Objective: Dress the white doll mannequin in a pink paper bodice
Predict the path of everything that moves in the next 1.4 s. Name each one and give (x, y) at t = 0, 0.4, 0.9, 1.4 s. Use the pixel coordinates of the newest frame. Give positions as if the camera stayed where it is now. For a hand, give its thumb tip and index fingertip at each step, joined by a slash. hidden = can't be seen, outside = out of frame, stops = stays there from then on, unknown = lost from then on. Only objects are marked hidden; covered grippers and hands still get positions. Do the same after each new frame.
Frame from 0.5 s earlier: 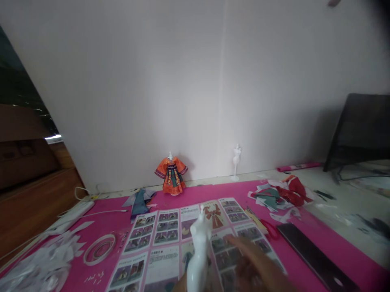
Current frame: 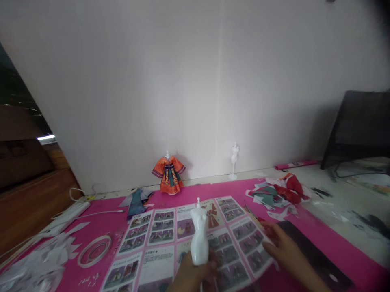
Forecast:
white doll mannequin: (199, 233) (177, 225) (149, 221) (147, 226)
instruction sheet: (186, 245) (171, 235) (156, 238) (154, 246)
pink paper garment piece with yellow cuffs: hidden (234, 216) (230, 215) (223, 209)
left hand: (217, 265)/(214, 258) (201, 236)/(202, 238) (182, 239)/(181, 236) (179, 241)/(178, 238)
right hand: (263, 239)/(258, 224) (198, 262)/(194, 263) (238, 229)/(235, 225) (223, 234)/(216, 231)

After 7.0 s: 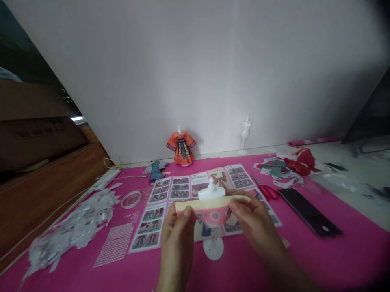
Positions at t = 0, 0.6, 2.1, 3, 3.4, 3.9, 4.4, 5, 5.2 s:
white doll mannequin: (213, 214) (213, 214) (213, 224) (217, 244) (217, 222) (208, 215) (206, 215) stops
pink paper bodice with yellow trim: (213, 212) (213, 212) (214, 221) (217, 235) (217, 214) (208, 211) (206, 213) stops
left hand: (192, 205)/(190, 206) (198, 199)/(196, 199) (218, 217)/(213, 210) (211, 223)/(217, 222) (215, 206)/(221, 205) (202, 196)/(212, 196) (204, 202)/(207, 197) (205, 203)/(205, 198) (206, 204)/(205, 202)
right hand: (229, 203)/(227, 202) (224, 201)/(224, 198) (225, 212)/(225, 215) (224, 227)/(228, 218) (221, 208)/(217, 191) (205, 203)/(206, 194) (210, 204)/(209, 197) (212, 205)/(216, 208) (211, 207)/(212, 208)

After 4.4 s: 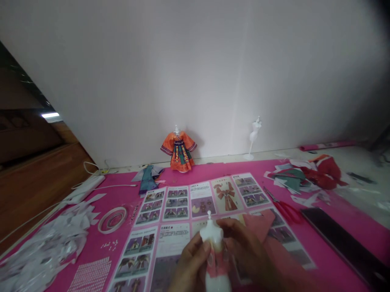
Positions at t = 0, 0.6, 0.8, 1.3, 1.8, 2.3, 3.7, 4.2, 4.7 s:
white doll mannequin: (215, 260) (215, 261) (216, 262) (216, 264) (214, 265) (214, 271) (213, 272) stops
left hand: (214, 242)/(216, 229) (214, 243)/(213, 230) (215, 243)/(212, 234) (218, 246)/(213, 241) (217, 244)/(209, 240) (222, 250)/(206, 235) (217, 248)/(203, 234) (214, 248)/(203, 236) (218, 250)/(206, 239)
right hand: (221, 242)/(218, 227) (224, 242)/(230, 247) (222, 247)/(225, 249) (231, 229)/(234, 242) (224, 242)/(223, 238) (224, 246)/(226, 248) (223, 258)/(225, 264) (229, 242)/(231, 249) (223, 248)/(223, 236)

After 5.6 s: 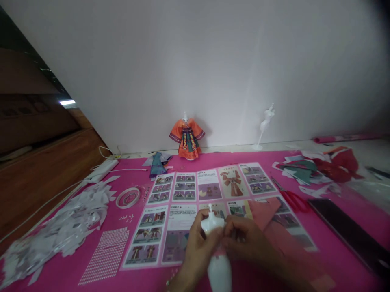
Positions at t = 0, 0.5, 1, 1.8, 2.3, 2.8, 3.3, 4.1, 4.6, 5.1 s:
white doll mannequin: (217, 249) (217, 252) (213, 246) (219, 252) (225, 253) (232, 241) (233, 241) (230, 244) (230, 246) (227, 249)
pink paper bodice with yellow trim: (219, 246) (221, 247) (221, 239) (227, 249) (231, 260) (223, 238) (226, 236) (228, 242) (229, 237) (228, 248)
left hand: (222, 225)/(216, 219) (223, 229)/(217, 220) (218, 224)/(212, 216) (225, 233)/(217, 216) (231, 242)/(216, 208) unknown
right hand: (222, 240)/(230, 244) (226, 238)/(231, 231) (227, 232)/(233, 230) (229, 222)/(233, 231) (223, 238)/(228, 234) (232, 219)/(227, 217) (231, 218)/(229, 215) (229, 218)/(229, 218) (227, 220)/(228, 219) (224, 231)/(225, 226)

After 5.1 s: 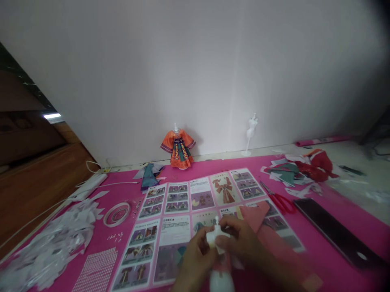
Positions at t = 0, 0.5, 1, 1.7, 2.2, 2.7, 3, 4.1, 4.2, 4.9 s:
white doll mannequin: (220, 260) (211, 254) (207, 255) (209, 252) (212, 251) (212, 251) (212, 252) (211, 252) stops
pink paper bodice with yellow trim: (221, 258) (213, 252) (212, 249) (213, 245) (213, 243) (212, 245) stops
left hand: (223, 245)/(218, 230) (214, 243)/(211, 227) (209, 245)/(205, 227) (210, 241)/(198, 215) (210, 236)/(202, 220) (208, 237)/(201, 219) (215, 245)/(203, 218) (214, 249)/(203, 220) (212, 248)/(203, 221) (209, 233)/(202, 221)
right hand: (216, 240)/(218, 235) (221, 242)/(215, 218) (219, 244)/(216, 229) (219, 242)/(229, 247) (217, 242)/(222, 249) stops

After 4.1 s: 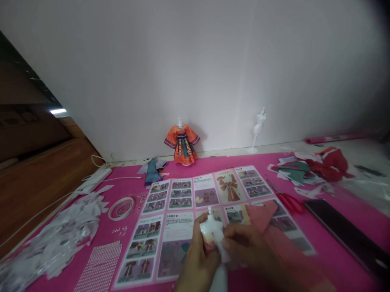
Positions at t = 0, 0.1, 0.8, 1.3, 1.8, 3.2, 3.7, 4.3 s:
white doll mannequin: (216, 251) (216, 251) (213, 251) (212, 253) (212, 253) (222, 243) (225, 244) (228, 237)
pink paper bodice with yellow trim: (215, 244) (215, 244) (216, 246) (214, 249) (212, 251) (217, 233) (222, 237) (224, 229)
left hand: (219, 249)/(207, 218) (217, 247)/(207, 218) (213, 232)/(206, 219) (213, 233)/(208, 220) (209, 232)/(207, 220) (200, 222)/(200, 206) (214, 234)/(220, 226) (208, 227)/(209, 220)
right hand: (221, 243)/(223, 249) (222, 242)/(223, 247) (223, 245)/(224, 250) (219, 248)/(218, 255) (217, 250)/(212, 257) (221, 239)/(227, 233) (229, 242)/(226, 228) (228, 231)/(229, 220)

